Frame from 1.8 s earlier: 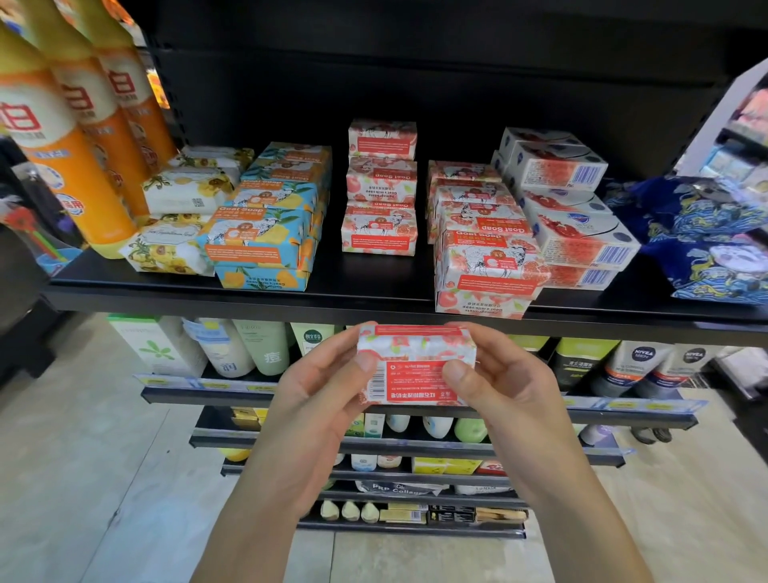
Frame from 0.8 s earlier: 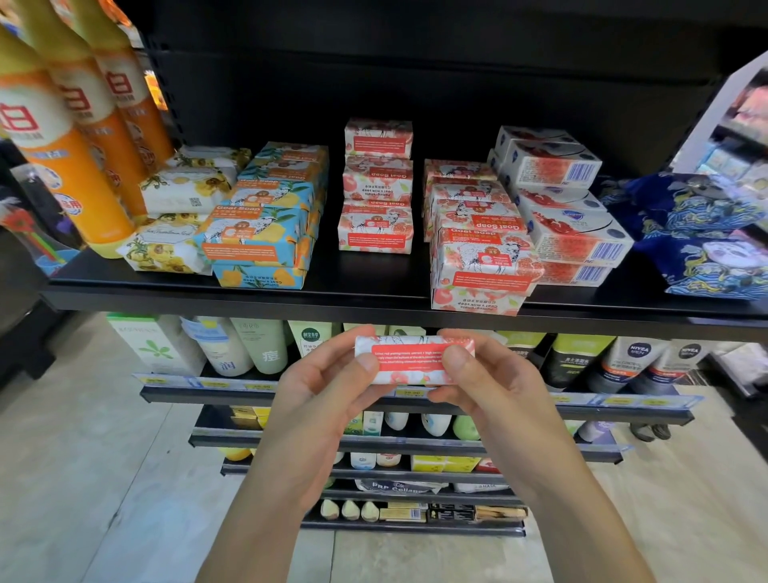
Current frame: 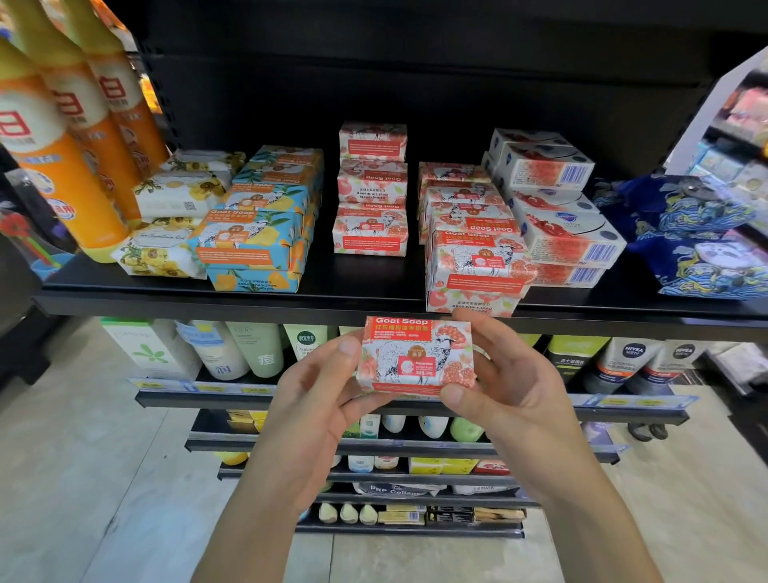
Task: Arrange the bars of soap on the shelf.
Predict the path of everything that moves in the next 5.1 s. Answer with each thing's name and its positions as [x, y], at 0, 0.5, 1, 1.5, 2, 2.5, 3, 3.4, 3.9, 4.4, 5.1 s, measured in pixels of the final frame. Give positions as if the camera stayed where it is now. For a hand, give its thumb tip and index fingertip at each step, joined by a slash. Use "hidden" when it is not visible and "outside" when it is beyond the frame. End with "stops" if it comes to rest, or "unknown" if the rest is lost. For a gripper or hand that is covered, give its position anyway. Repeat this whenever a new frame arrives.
red and white Goat Soap bar: [416, 355] [426, 330] [482, 182] stops
red and white Goat Soap bar: [373, 139] [373, 139] [373, 139] [373, 139] [373, 139] [370, 140] [394, 148] [402, 272] [393, 324] [409, 324] [413, 328]
left hand: [359, 341]/[377, 339] [378, 343]/[373, 300] [389, 305]/[377, 262] [382, 321]/[370, 282] [386, 319]/[372, 277] [385, 317]/[371, 276] [386, 313]/[373, 265] [354, 264]/[360, 260] [358, 329]/[359, 295] [365, 330]/[369, 301] [368, 328]/[377, 307]
right hand: [442, 392]/[451, 321] [418, 382]/[438, 276] [472, 217]/[492, 144] [477, 188]/[486, 142] [412, 157]/[425, 111] [383, 161]/[397, 132] [409, 171]/[424, 108] [430, 311]/[444, 219] [429, 333]/[429, 296] [440, 346]/[445, 299] [447, 327]/[439, 297]

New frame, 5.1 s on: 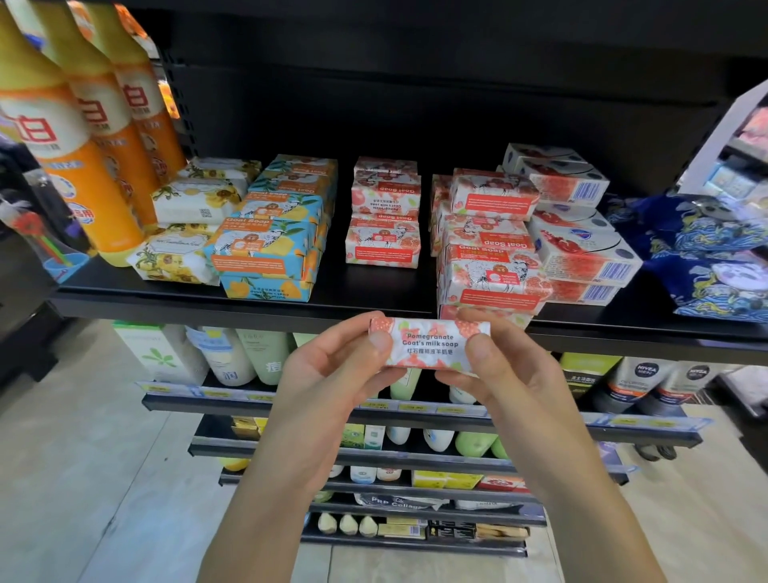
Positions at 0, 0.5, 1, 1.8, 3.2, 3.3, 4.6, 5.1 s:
red and white Goat Soap bar: [428, 344] [427, 351] [422, 354] [426, 358] [466, 368] [474, 364] [534, 245] [506, 207]
left hand: [383, 343]/[391, 321] [389, 357]/[380, 310] [378, 354]/[394, 340] [385, 368]/[383, 323] [419, 360]/[416, 324] [420, 349]/[421, 326] [454, 318]/[422, 266] [423, 338]/[390, 283]
right hand: [464, 345]/[454, 312] [456, 363]/[450, 322] [445, 394]/[452, 326] [460, 366]/[455, 333] [484, 379]/[491, 338] [496, 391]/[504, 334] [525, 292]/[546, 214] [502, 237]/[528, 174]

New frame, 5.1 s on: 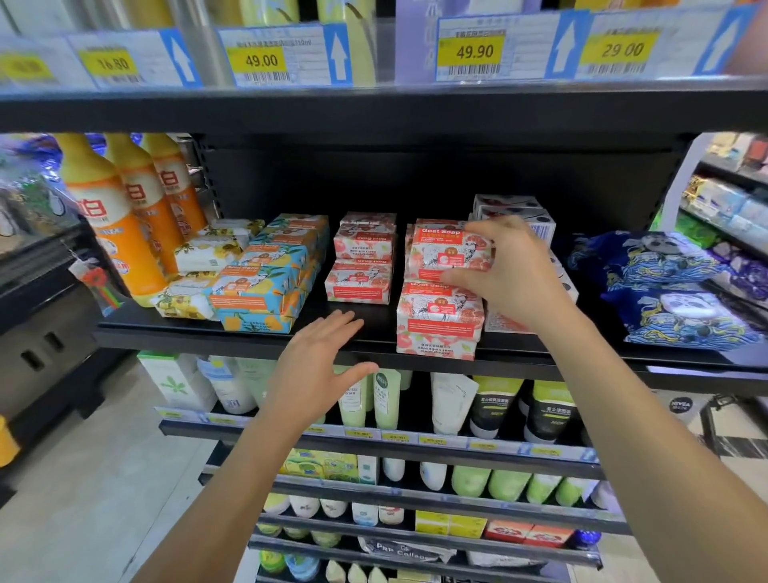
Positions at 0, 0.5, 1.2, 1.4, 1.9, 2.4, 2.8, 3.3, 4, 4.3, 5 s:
red and white Goat Soap bar: [364, 240] [364, 240] [354, 238] [351, 224] [375, 316] [378, 370] [391, 380] [390, 385] [394, 394] [402, 401] [401, 395]
left hand: [381, 363]/[361, 316] [377, 362]/[362, 312] [376, 365]/[358, 319] [376, 365]/[358, 318] [318, 325]/[330, 303] [337, 384]/[343, 359] [350, 395]/[353, 358] [349, 380]/[374, 374] [360, 401]/[369, 369] [357, 391]/[361, 360] [365, 399]/[375, 376]
right hand: [443, 274]/[468, 221] [402, 249]/[411, 206] [372, 261]/[376, 227] [366, 247]/[365, 204] [397, 346]/[390, 274] [395, 401]/[417, 321] [418, 398]/[422, 356] [417, 414]/[424, 363] [429, 398]/[425, 374] [416, 422]/[430, 371] [432, 399]/[437, 362]

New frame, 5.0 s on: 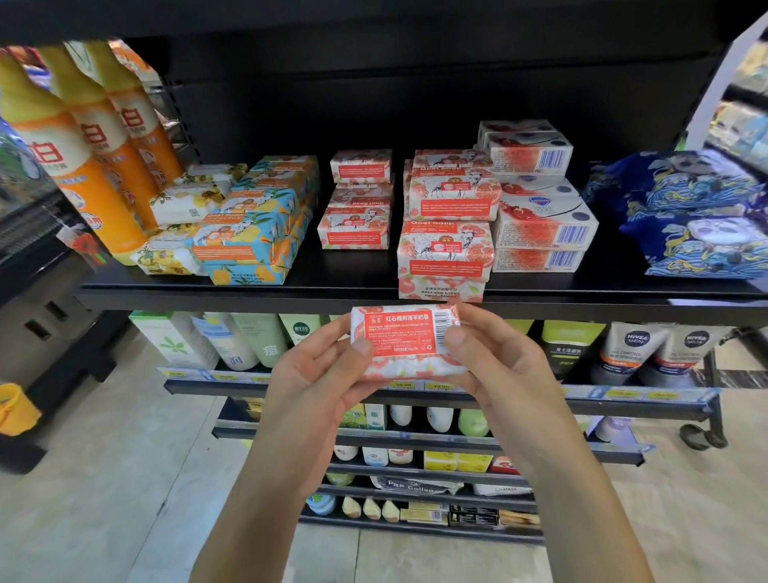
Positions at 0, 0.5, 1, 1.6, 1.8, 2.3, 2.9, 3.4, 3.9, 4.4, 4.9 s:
red and white Goat Soap bar: [407, 341] [410, 349] [405, 345] [405, 353] [410, 355] [409, 353] [407, 326] [455, 223] [458, 230] [457, 223] [457, 223]
left hand: [368, 347]/[377, 323] [374, 354]/[373, 314] [359, 334]/[388, 332] [374, 354]/[384, 331] [379, 358]/[377, 322] [360, 342]/[372, 324] [371, 335]/[373, 306] [370, 285]/[361, 252] [374, 308]/[353, 277] [369, 306]/[347, 274] [364, 302]/[345, 269]
right hand: [441, 343]/[444, 305] [449, 348]/[445, 317] [444, 368]/[444, 315] [434, 346]/[430, 324] [436, 350]/[430, 338] [441, 385]/[444, 323] [407, 372]/[430, 279] [447, 269]/[479, 189] [458, 241]/[486, 184] [407, 182]/[422, 139] [375, 174]/[383, 137]

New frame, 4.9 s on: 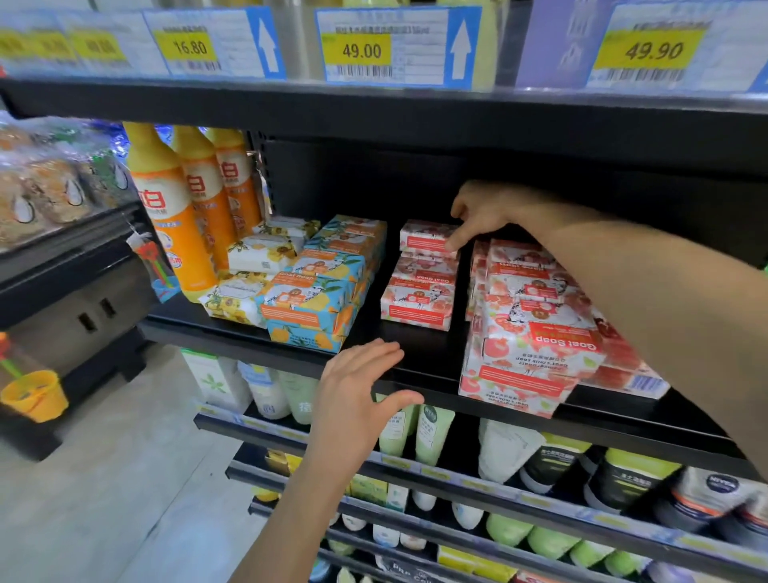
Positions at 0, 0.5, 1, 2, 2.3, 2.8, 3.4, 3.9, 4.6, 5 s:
red and white Goat Soap bar: [428, 237] [425, 234] [425, 243] [437, 443] [452, 458] [469, 459] [472, 458] [482, 466] [467, 463] [475, 466]
left hand: [422, 392]/[403, 347] [423, 391]/[402, 348] [423, 392]/[402, 348] [393, 449]/[398, 405] [414, 461]/[412, 416] [407, 447]/[427, 433] [422, 445]/[437, 435] [443, 451]/[430, 413] [424, 456]/[436, 435] [435, 464]/[433, 423]
right hand: [445, 253]/[455, 215] [443, 250]/[454, 223] [446, 270]/[449, 220] [487, 461]/[475, 412] [499, 465]/[480, 432] [512, 489]/[514, 433] [528, 466]/[495, 437] [525, 478]/[505, 435] [498, 493]/[513, 417] [524, 480]/[505, 444]

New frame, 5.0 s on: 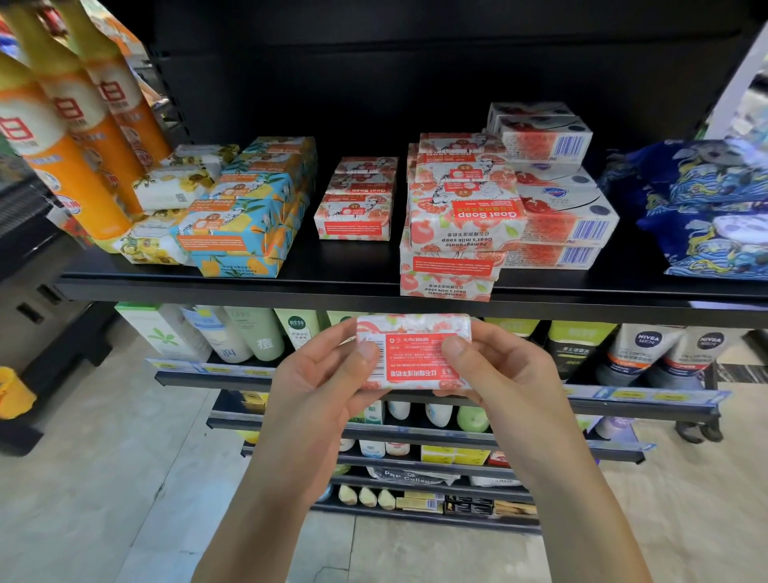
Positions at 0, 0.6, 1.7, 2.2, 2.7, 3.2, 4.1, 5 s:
red and white Goat Soap bar: [414, 351] [416, 341] [418, 354] [414, 350] [419, 339] [458, 179] [462, 125] [479, 115]
left hand: [373, 354]/[374, 323] [357, 337]/[391, 333] [383, 358]/[371, 317] [363, 351]/[390, 341] [373, 344]/[379, 314] [348, 284]/[346, 254] [357, 302]/[342, 265] [355, 303]/[341, 268]
right hand: [455, 350]/[442, 327] [451, 361]/[450, 311] [459, 366]/[452, 329] [444, 395]/[456, 320] [411, 391]/[437, 280] [444, 235]/[481, 133] [425, 122]/[441, 61] [352, 233]/[353, 195]

